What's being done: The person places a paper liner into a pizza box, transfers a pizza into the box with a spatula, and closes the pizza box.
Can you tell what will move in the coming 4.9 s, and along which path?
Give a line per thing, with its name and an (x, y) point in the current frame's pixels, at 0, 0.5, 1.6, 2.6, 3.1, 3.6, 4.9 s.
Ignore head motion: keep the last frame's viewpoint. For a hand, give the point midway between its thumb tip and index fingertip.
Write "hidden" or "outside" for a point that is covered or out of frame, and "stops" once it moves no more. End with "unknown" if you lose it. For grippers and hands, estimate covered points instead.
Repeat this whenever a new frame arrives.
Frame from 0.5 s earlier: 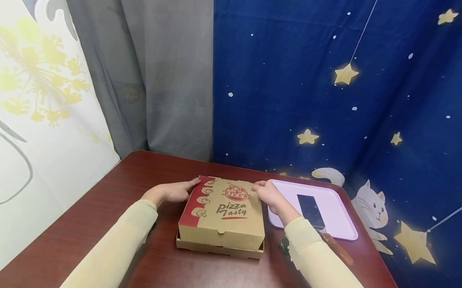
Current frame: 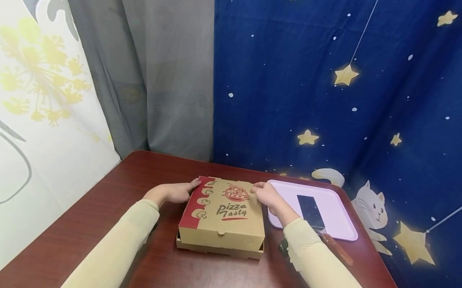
left hand: (194, 190) (194, 191) (193, 225) (186, 231) (186, 227) stops
right hand: (249, 189) (247, 192) (242, 227) (246, 242) (246, 238) stops

